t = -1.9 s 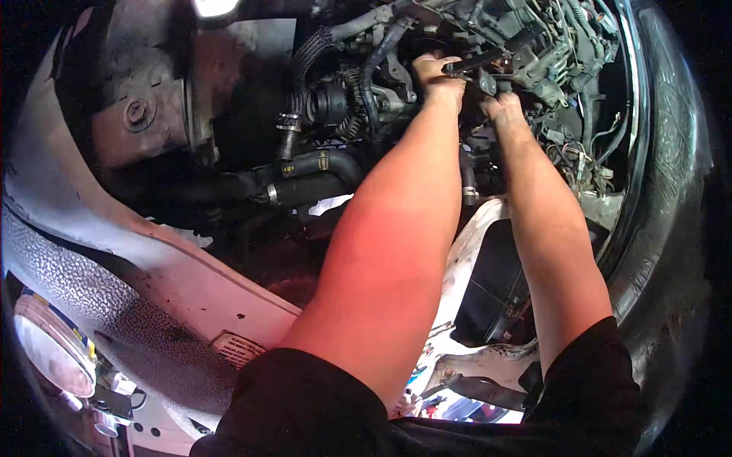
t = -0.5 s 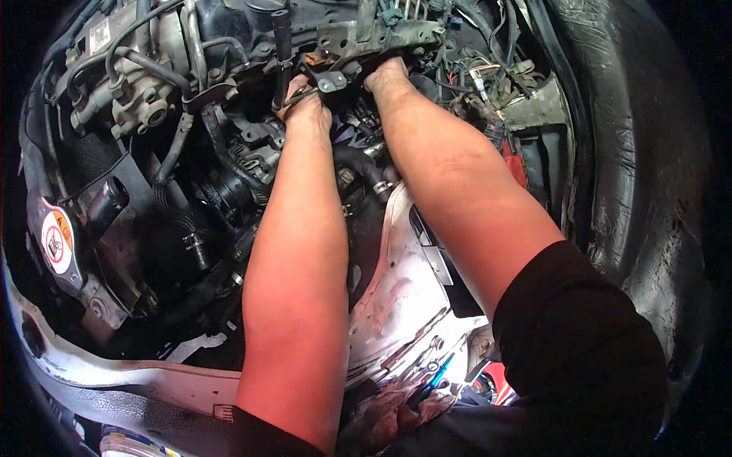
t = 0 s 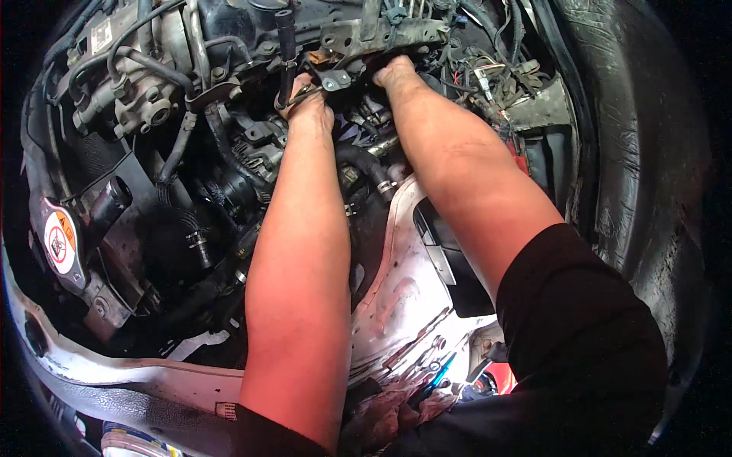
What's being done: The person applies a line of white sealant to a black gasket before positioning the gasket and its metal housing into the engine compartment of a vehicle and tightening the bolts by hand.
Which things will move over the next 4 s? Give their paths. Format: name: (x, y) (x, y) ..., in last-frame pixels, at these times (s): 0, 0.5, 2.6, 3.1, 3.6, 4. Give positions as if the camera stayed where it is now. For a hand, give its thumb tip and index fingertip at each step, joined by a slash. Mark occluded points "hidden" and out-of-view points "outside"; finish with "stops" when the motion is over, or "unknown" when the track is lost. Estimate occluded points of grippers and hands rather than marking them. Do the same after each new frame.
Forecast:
left hand: (308, 74)/(307, 73) (295, 74)/(291, 73) unknown
right hand: (393, 51)/(381, 51) (368, 72)/(363, 70) (382, 67)/(386, 63) (362, 60)/(363, 63) (337, 52)/(325, 56) (324, 51)/(314, 51)

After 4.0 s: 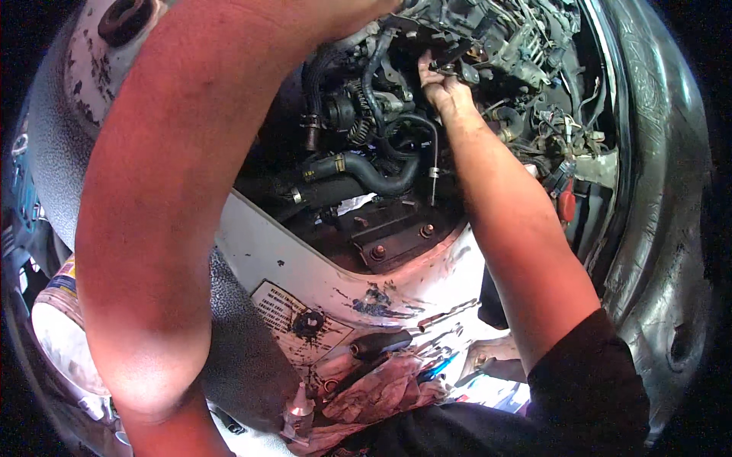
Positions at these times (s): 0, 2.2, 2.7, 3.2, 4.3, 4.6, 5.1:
right hand: (448, 53)/(440, 49) (490, 104)/(486, 99) (467, 106)/(467, 102) (478, 110)/(479, 113) (467, 92)/(465, 90) (440, 95)/(436, 94) (451, 108)/(459, 86)

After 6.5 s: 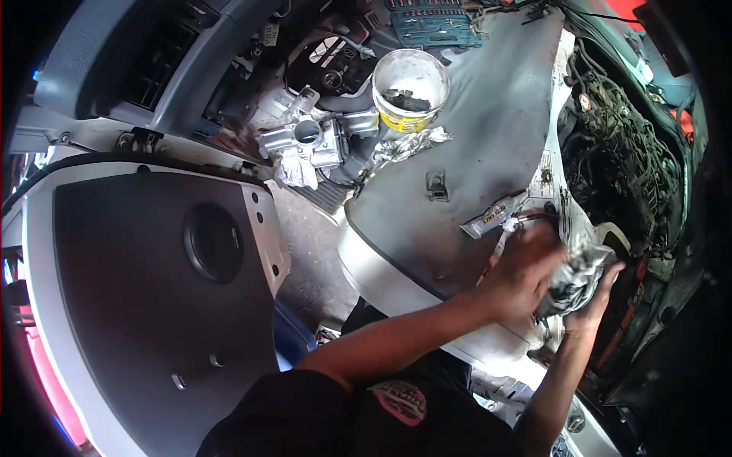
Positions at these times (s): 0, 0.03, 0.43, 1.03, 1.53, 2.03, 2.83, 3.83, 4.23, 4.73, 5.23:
greasy gray rag: (574, 278) (573, 275) (558, 238) (491, 217) (547, 301) (519, 289) (537, 219) (561, 261) (571, 252) (582, 260) (583, 228)
left hand: (543, 284)/(565, 257) (545, 271)/(565, 240) (580, 227)/(574, 214) (547, 168)/(547, 173) (585, 262)/(579, 254) (521, 284)/(529, 283) (558, 178)/(554, 170) (594, 201)/(585, 212) (574, 212)/(563, 203) (542, 304)/(568, 286) (559, 266)/(581, 257)
right hand: (608, 263)/(584, 248) (613, 263)/(584, 244) (616, 290)/(561, 232) (631, 321)/(592, 229) (610, 265)/(575, 225) (556, 271)/(547, 261) (632, 261)/(555, 206) (626, 210)/(605, 192) (590, 235)/(566, 213) (596, 243)/(578, 239) (582, 204)/(565, 197)

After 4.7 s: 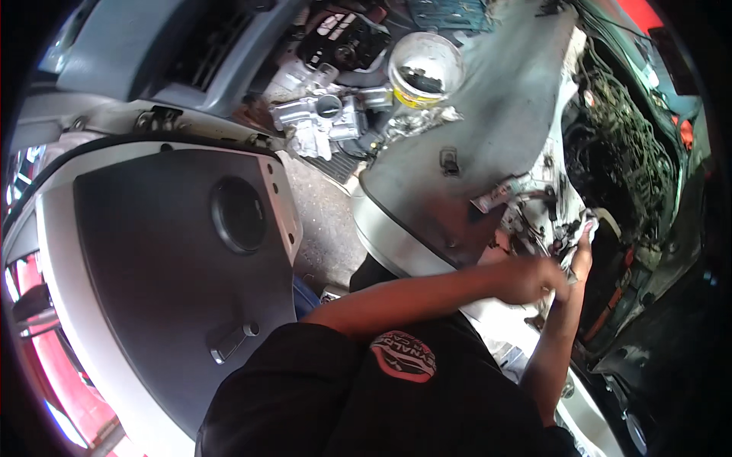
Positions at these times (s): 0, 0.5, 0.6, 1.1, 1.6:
greasy gray rag: (575, 242) (579, 215) (567, 228) (558, 235) (528, 217)
left hand: (539, 278)/(562, 264) (556, 246)/(574, 241) (573, 204)/(582, 192) (526, 294)/(540, 294) (323, 141)/(310, 151)
right hand: (589, 229)/(573, 223) (579, 193)/(564, 185) (584, 200)/(571, 194) (577, 215)/(574, 213) (519, 224)/(544, 193)

